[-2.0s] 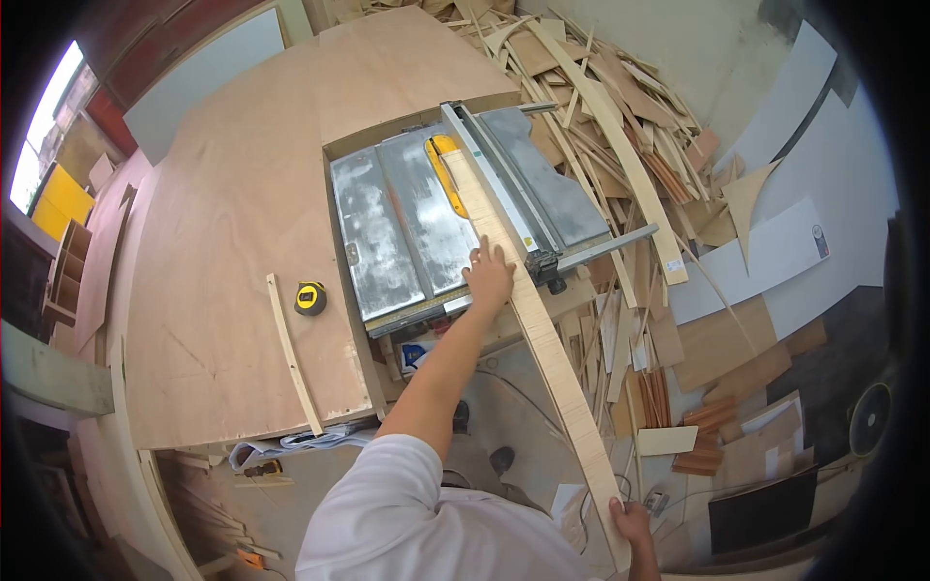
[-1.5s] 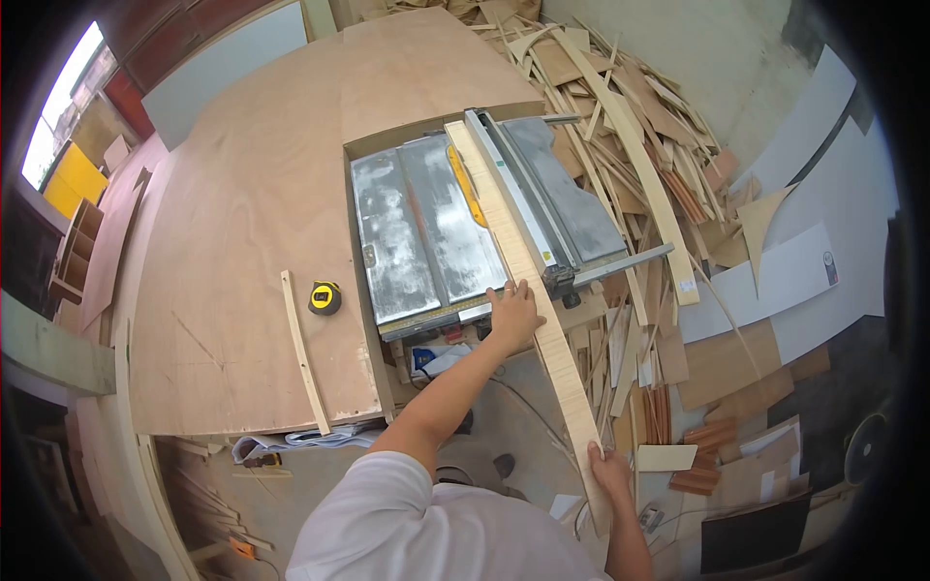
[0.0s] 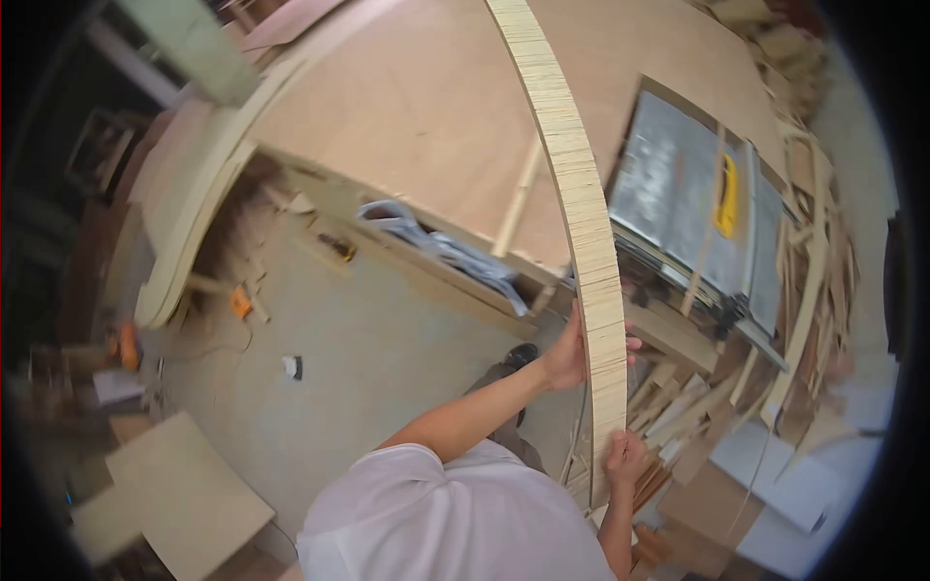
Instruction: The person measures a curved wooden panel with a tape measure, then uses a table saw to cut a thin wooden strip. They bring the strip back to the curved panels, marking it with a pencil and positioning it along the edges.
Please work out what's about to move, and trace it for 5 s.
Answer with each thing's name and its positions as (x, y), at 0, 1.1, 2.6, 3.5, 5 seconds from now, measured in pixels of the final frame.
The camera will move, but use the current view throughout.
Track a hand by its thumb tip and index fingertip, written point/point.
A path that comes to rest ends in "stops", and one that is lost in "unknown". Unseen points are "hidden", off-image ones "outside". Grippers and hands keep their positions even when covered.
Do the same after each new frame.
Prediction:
long thin plywood strip: (589, 232) (181, 304) (181, 255) (184, 258) (194, 242)
left hand: (577, 302)/(629, 324) (188, 343)/(182, 349) (182, 259)/(179, 257) (187, 260)/(181, 255) (187, 270)/(181, 263)
right hand: (616, 431)/(613, 447) (338, 330)/(354, 336) (186, 236)/(186, 231) (188, 235)/(185, 232) (216, 196)/(209, 198)

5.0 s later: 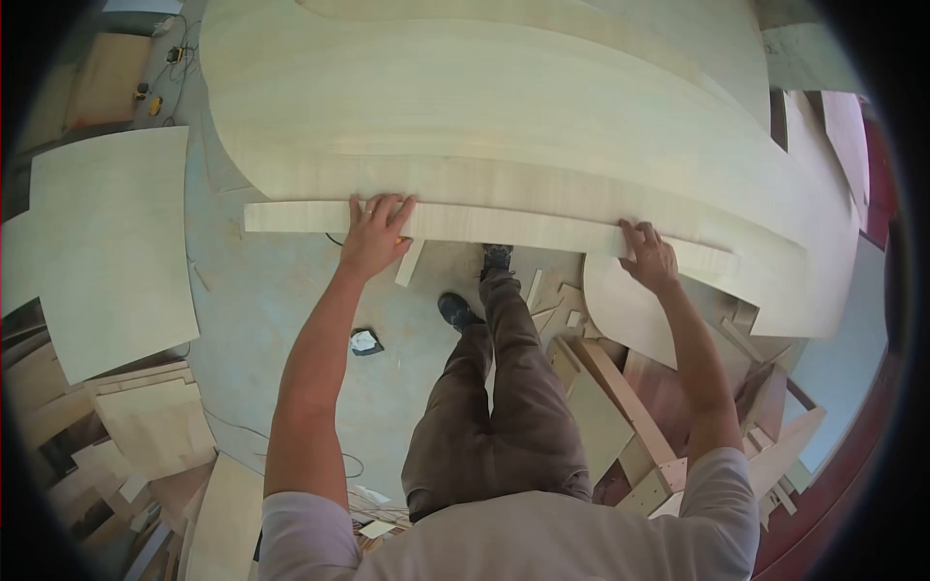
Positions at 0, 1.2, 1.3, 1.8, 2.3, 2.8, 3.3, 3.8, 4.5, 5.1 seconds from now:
long thin plywood strip: (494, 225) (533, 231) (534, 231) (541, 231) (517, 228) (497, 227) (483, 226) (483, 224) (512, 229) (562, 199)
left hand: (407, 241)/(412, 199) (408, 242)/(411, 201) (409, 242)/(411, 202) (412, 242)/(411, 201) (415, 243)/(412, 202) (417, 244)/(411, 204) (417, 246)/(411, 203) (418, 246)/(411, 204) (362, 229)/(327, 233) (340, 138)/(344, 157)
right hand: (627, 262)/(625, 222) (657, 264)/(657, 233) (658, 263)/(657, 231) (647, 262)/(656, 233) (649, 256)/(653, 236) (645, 263)/(652, 234) (645, 265)/(652, 234) (645, 265)/(653, 232) (637, 264)/(647, 232) (643, 243)/(656, 206)

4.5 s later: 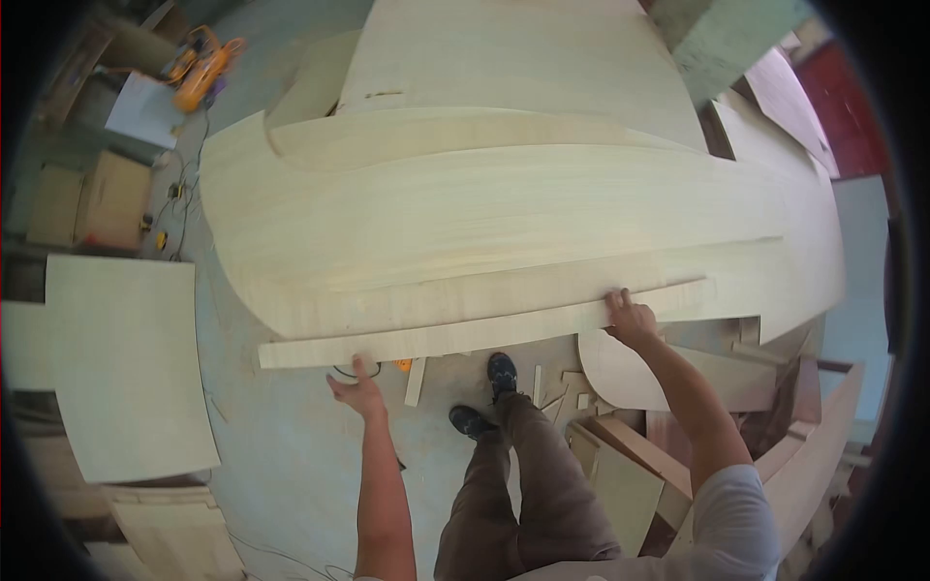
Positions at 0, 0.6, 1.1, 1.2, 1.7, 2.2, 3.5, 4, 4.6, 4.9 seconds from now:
long thin plywood strip: (487, 333) (526, 295) (494, 217) (487, 233) (487, 314) (504, 310) (494, 310) (466, 312) (414, 307) (409, 305)
yellow pencil: hidden hidden hidden hidden hidden hidden hidden hidden (339, 276) (292, 290)
wide pale curved plywood panel: (472, 206) (472, 206) (478, 118) (468, 119) (562, 141) stops
cross-grained curved plywood panel: (458, 298) (458, 298) (472, 222) (469, 223) (471, 192) stops
left hand: (360, 355)/(332, 361) (330, 279)/(337, 295) (405, 219)/(355, 213) (440, 234)/(402, 200) (440, 331)/(437, 291) (435, 328)/(437, 291) (433, 329)/(438, 291) (452, 336)/(433, 303) (452, 306)/(449, 313) (454, 307)/(452, 312)
right hand: (611, 330)/(611, 298) (609, 309)/(612, 271) (621, 249)/(620, 217) (616, 275)/(618, 242) (620, 329)/(620, 296) (635, 326)/(632, 291) (640, 326)/(633, 293) (624, 292)/(623, 281) (345, 273)/(342, 272) (300, 286)/(297, 287)

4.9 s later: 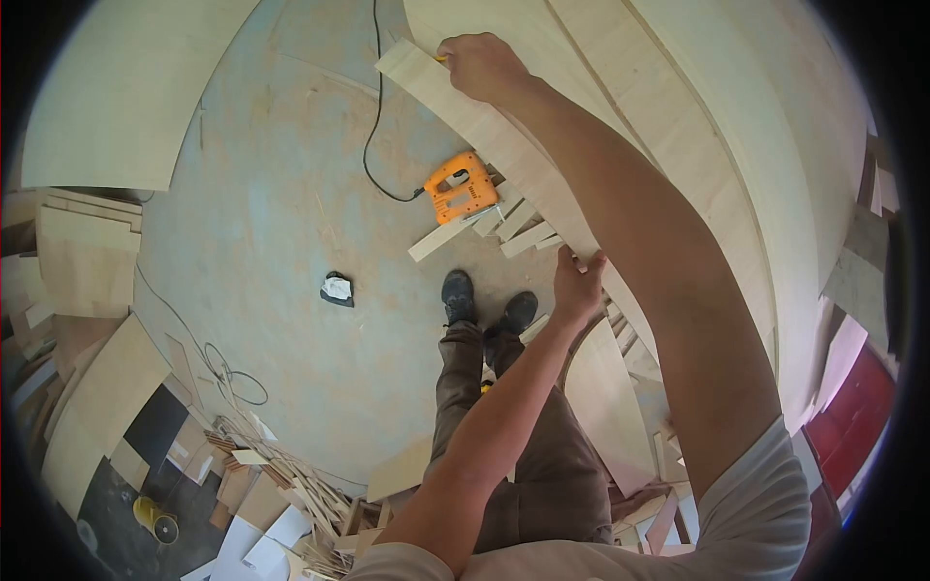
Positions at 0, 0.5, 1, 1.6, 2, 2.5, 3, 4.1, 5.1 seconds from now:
long thin plywood strip: (552, 196) (595, 251) (620, 297) (621, 292) (610, 270) (584, 248) (398, 142) outside outside
yellow pencil: (442, 58) (633, 262) (711, 410) hidden hidden hidden hidden hidden hidden
wide pale curved plywood panel: (741, 102) (741, 102) (741, 102) (741, 102) (741, 102) (741, 102) (741, 102) (741, 102) (708, 81)
left hand: (603, 253)/(586, 247) (604, 252)/(584, 243) (592, 247)/(576, 239) (597, 248)/(580, 238) (606, 253)/(586, 239) (593, 243)/(572, 238) (377, 94)/(378, 105) outside outside
right hand: (460, 64)/(449, 61) (647, 273)/(633, 261) (715, 413)/(710, 406) (689, 357)/(688, 361) (648, 219)/(640, 220) (658, 381)/(680, 357) (484, 333)/(527, 305) (414, 47)/(468, 57) outside

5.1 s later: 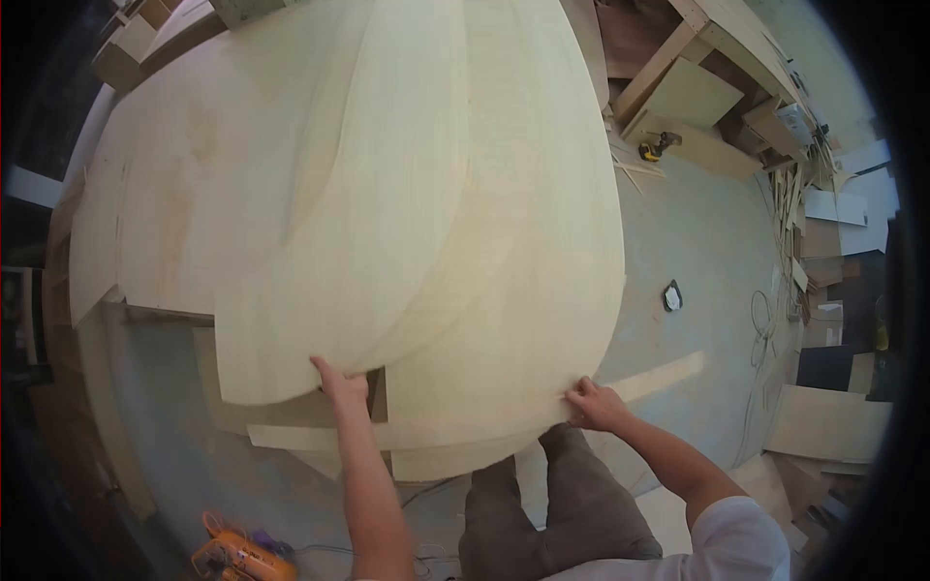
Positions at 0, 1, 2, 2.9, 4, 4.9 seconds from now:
long thin plywood strip: (487, 423) (448, 466) stops
wide pale curved plywood panel: (389, 203) (364, 213) stops
cross-grained curved plywood panel: (487, 203) (455, 277) stops
left hand: (309, 354)/(328, 348) (423, 459)/(401, 480) (416, 465)/(400, 482) (404, 475)/(409, 480) stops
right hand: (573, 422)/(570, 397) (554, 472)/(548, 447) (506, 486)/(494, 462) (498, 482)/(489, 458) stops

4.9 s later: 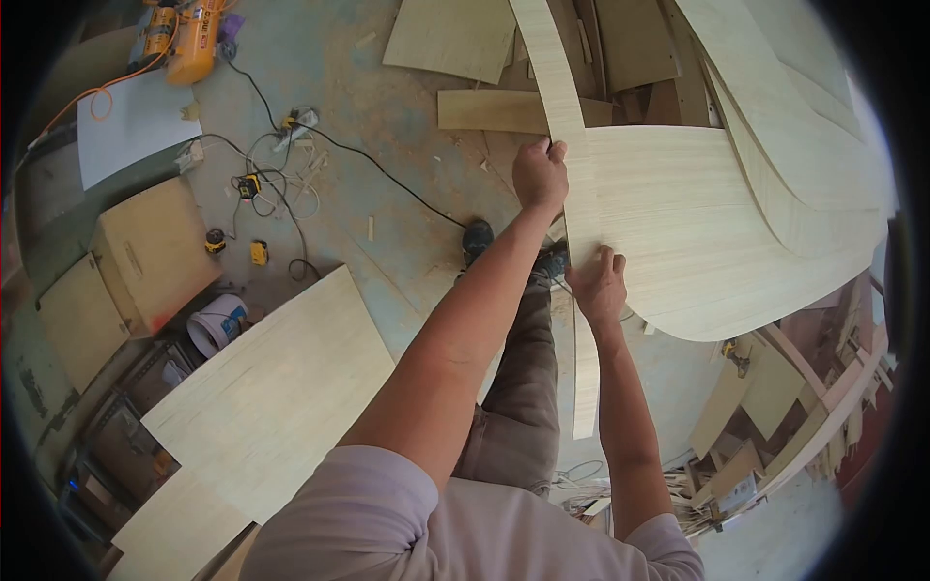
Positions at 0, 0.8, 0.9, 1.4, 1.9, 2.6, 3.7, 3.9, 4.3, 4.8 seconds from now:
long thin plywood strip: (583, 200) (582, 199) (582, 198) (581, 202) (577, 194) (576, 189) (574, 188) (573, 185) (572, 192) (477, 248)
yellow pencil: hidden hidden hidden (620, 236) (594, 130) (594, 132) (623, 238) (607, 206) (612, 374) (594, 393)
left hand: (562, 145)/(551, 151) (564, 144)/(545, 131) (564, 143)/(545, 130) (563, 144)/(551, 145) (561, 144)/(549, 147) (560, 145)/(551, 137) (564, 147)/(555, 138) (565, 145)/(553, 136) (576, 171)/(547, 171) (461, 230)/(463, 235)
right hand: (568, 271)/(601, 250) (568, 270)/(603, 252) (571, 268)/(604, 251) (624, 233)/(623, 228) (607, 137)/(600, 127) (604, 143)/(595, 136) (628, 255)/(624, 240) (614, 232)/(609, 217) (621, 374)/(622, 374) (601, 392)/(602, 398)

